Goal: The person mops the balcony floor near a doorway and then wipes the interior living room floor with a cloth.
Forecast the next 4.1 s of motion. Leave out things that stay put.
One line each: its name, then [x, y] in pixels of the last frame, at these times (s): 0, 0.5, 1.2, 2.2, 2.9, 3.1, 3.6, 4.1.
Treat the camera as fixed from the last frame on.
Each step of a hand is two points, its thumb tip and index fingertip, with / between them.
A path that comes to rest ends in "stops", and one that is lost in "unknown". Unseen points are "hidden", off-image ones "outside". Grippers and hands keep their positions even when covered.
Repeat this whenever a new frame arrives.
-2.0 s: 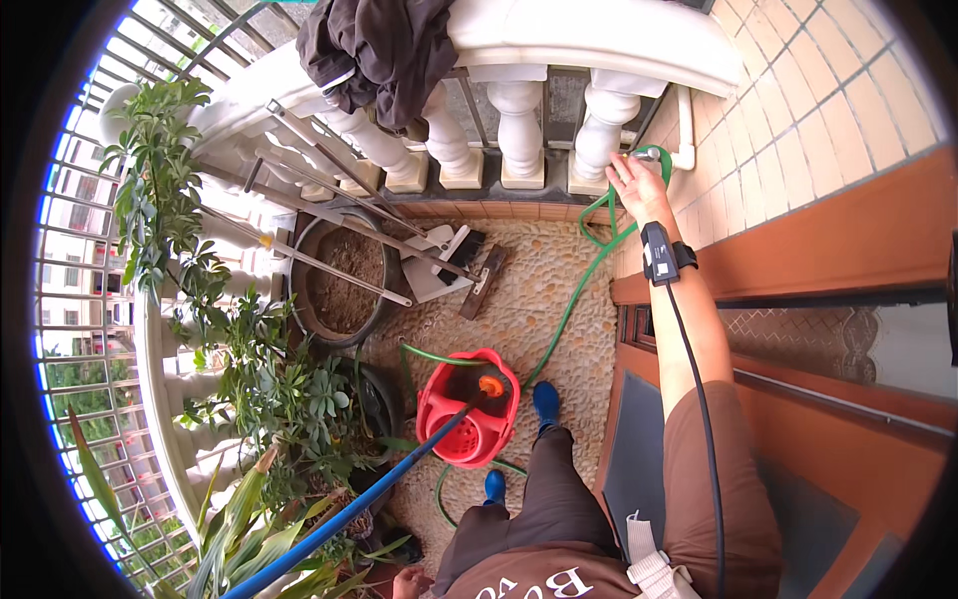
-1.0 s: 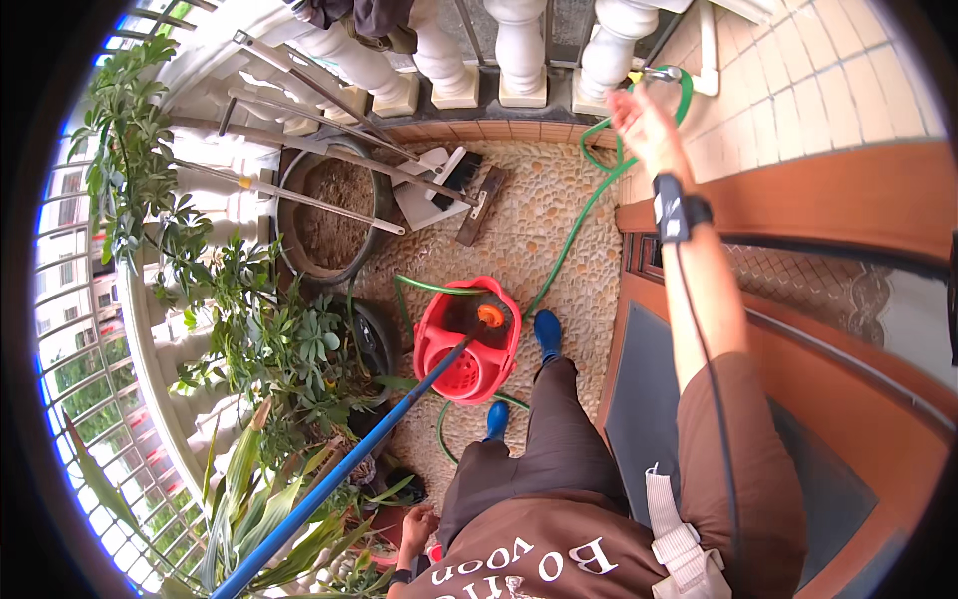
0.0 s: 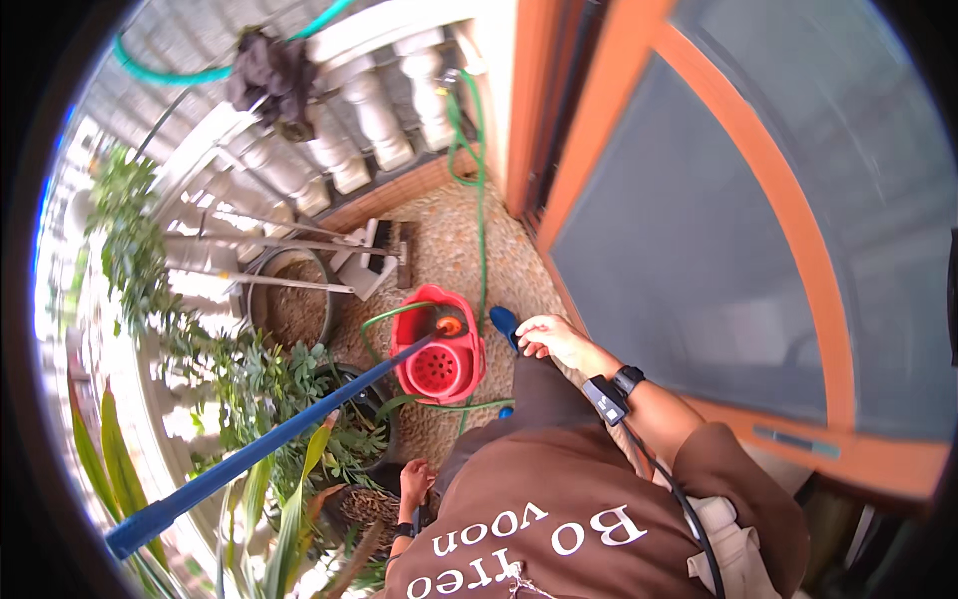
left hand: [425, 462]/[427, 458] [404, 423]/[408, 417] [513, 448]/[517, 440] [698, 387]/[694, 385] [676, 403]/[669, 404] [668, 406]/[666, 409] [710, 402]/[707, 401] [686, 403]/[683, 408]
right hand: [529, 329]/[523, 330] [600, 452]/[598, 448] [678, 499]/[672, 495] [760, 509]/[756, 507] [767, 488]/[761, 486] [772, 478]/[766, 476] [767, 493]/[762, 492] [776, 493]/[771, 492]

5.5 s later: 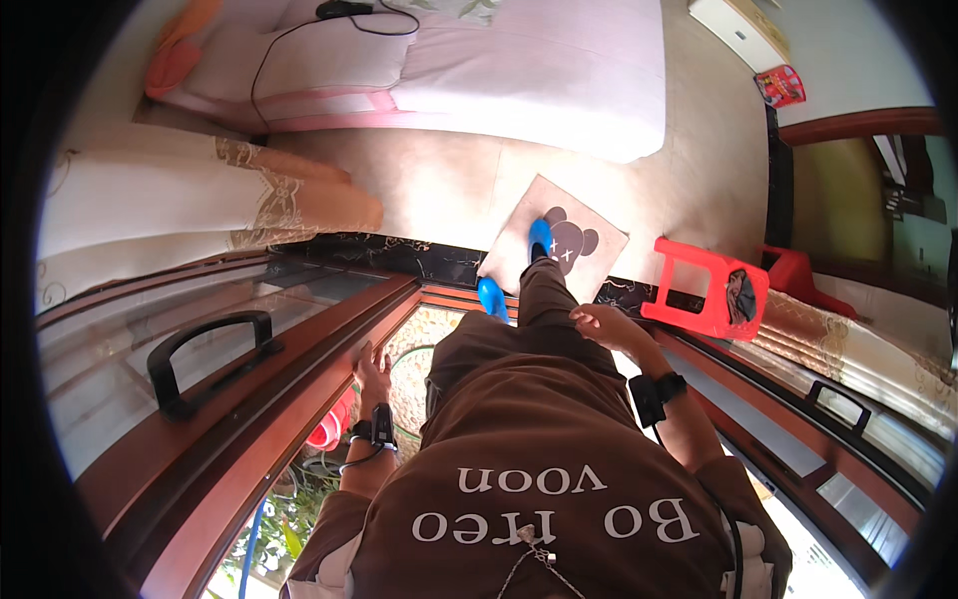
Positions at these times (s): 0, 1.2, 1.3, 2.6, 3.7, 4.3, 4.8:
left hand: [367, 342]/[367, 339] [458, 315]/[456, 319] [486, 297]/[483, 302] [685, 72]/[682, 73] outside outside outside
right hand: [581, 323]/[575, 314] [684, 241]/[676, 232] [705, 235]/[697, 227] [810, 134]/[806, 133] outside outside outside

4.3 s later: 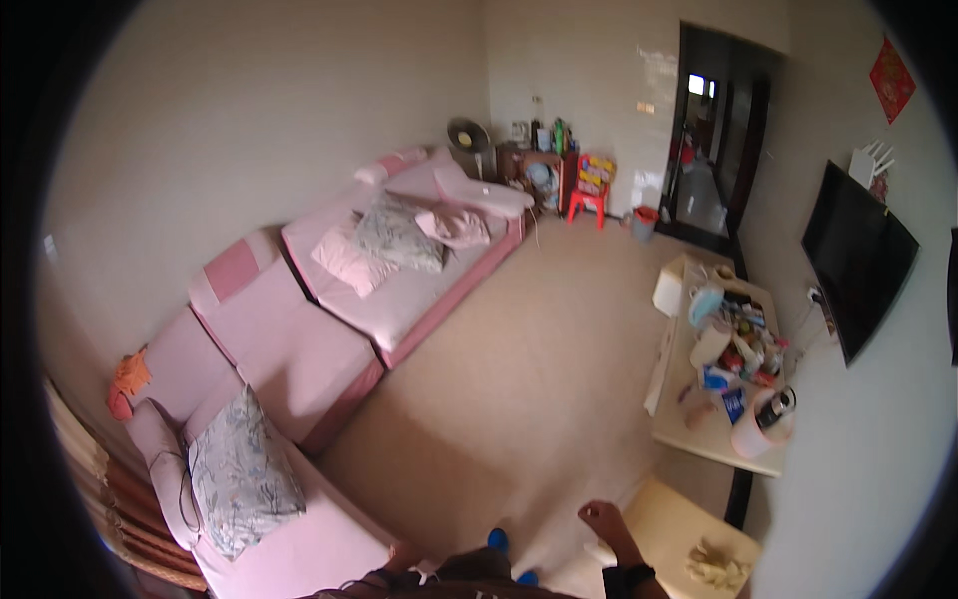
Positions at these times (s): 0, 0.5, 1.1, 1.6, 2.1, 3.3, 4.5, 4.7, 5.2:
left hand: [419, 557]/[413, 555] [442, 476]/[441, 476] [421, 492]/[418, 492] [426, 509]/[419, 507] [434, 527]/[430, 529] [437, 482]/[437, 482] [495, 425]/[496, 425] [506, 417]/[506, 417] [551, 374]/[551, 375]
right hand: [579, 511]/[583, 509] [600, 439]/[595, 430] [549, 382]/[550, 377] [563, 386]/[559, 386] [586, 380]/[592, 380] [591, 419]/[586, 420] [642, 454]/[636, 456] [643, 466]/[639, 467] [667, 430]/[663, 432]

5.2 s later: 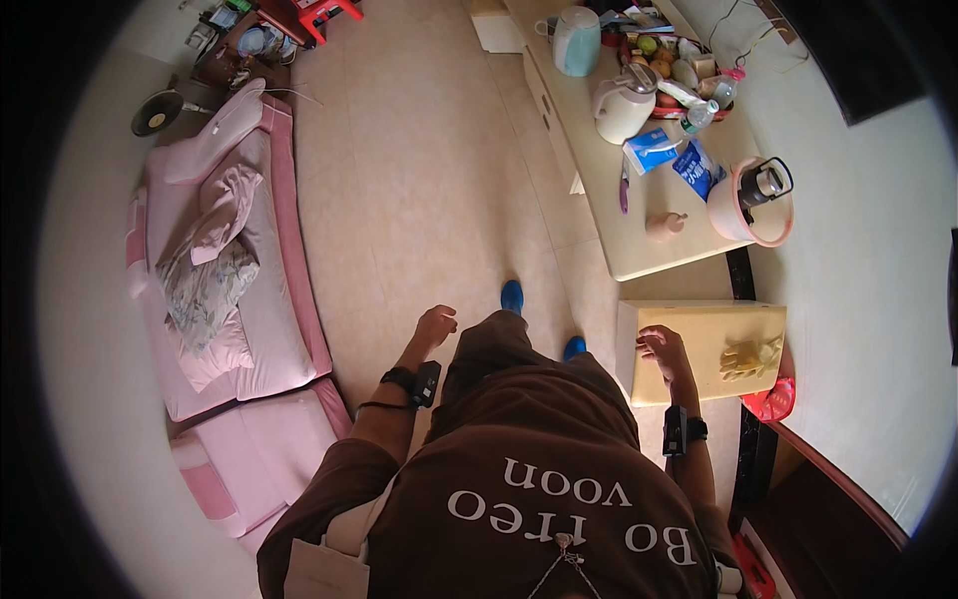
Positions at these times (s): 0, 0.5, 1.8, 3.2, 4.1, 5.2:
cream coffee table: [647, 138] [647, 138] [647, 138] [617, 89] [620, 85] [613, 91]
left hand: [453, 321]/[453, 313] [393, 269]/[397, 268] [508, 24]/[504, 31] [522, 24]/[526, 31] [516, 21]/[518, 32] [511, 24]/[513, 35]
right hand: [648, 334]/[641, 331] [582, 274]/[575, 271] [594, 209]/[594, 214] [605, 210]/[606, 207] [599, 199]/[603, 197] [580, 192]/[591, 204]

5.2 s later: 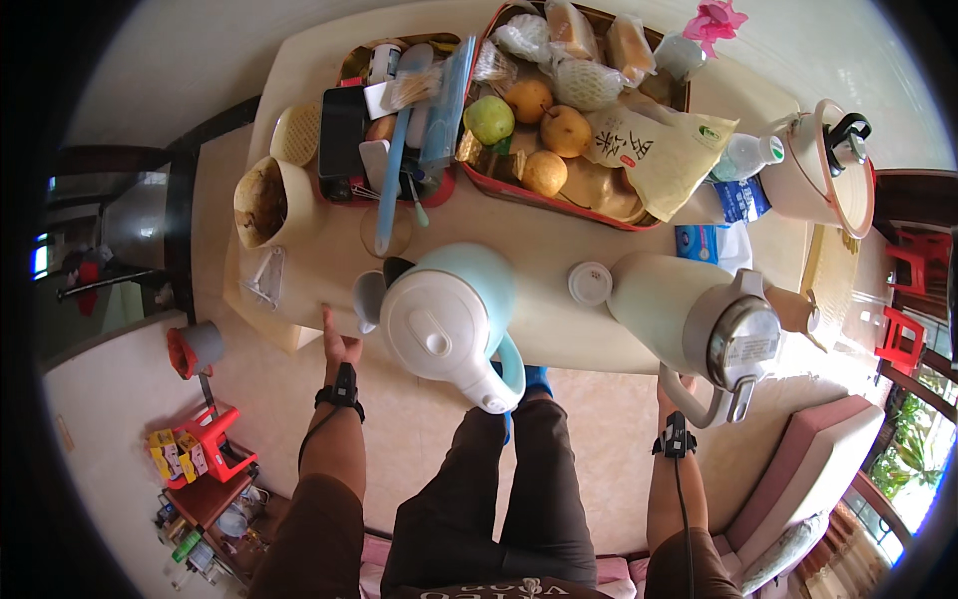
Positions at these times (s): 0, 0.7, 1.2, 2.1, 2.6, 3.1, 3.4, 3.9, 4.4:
cream coffee table: [531, 217] [503, 218] [510, 226] [518, 249] [523, 248] [529, 237] [528, 220] [543, 221] [545, 252]
left hand: [321, 308]/[337, 303] [327, 307]/[340, 298] [329, 316]/[341, 306] [333, 342]/[349, 338] [328, 329]/[342, 326] [331, 325]/[343, 316] [334, 338]/[348, 327] [341, 360]/[353, 348] [336, 366]/[348, 357]
right hand: [666, 356]/[680, 345] [714, 339]/[699, 328] [711, 344]/[699, 332] [695, 351]/[688, 340] [719, 346]/[704, 341] [725, 339]/[708, 333] [720, 343]/[702, 347] [711, 344]/[695, 343] [717, 335]/[700, 330]

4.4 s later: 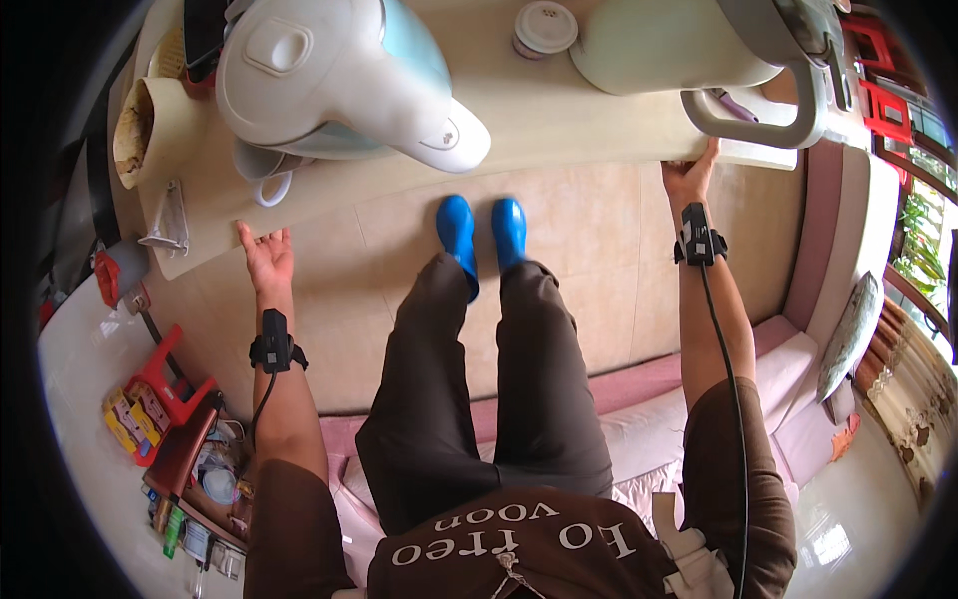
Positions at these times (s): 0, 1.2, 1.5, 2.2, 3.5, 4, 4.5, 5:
cream coffee table: [486, 60] [440, 110] [326, 45] stops
left hand: [236, 223]/[252, 210] [283, 293]/[299, 278] [320, 275]/[329, 279] [293, 423]/[290, 410] unknown
right hand: [717, 130]/[694, 126] [663, 167]/[653, 165] [673, 198]/[662, 201] [320, 441]/[322, 415] unknown

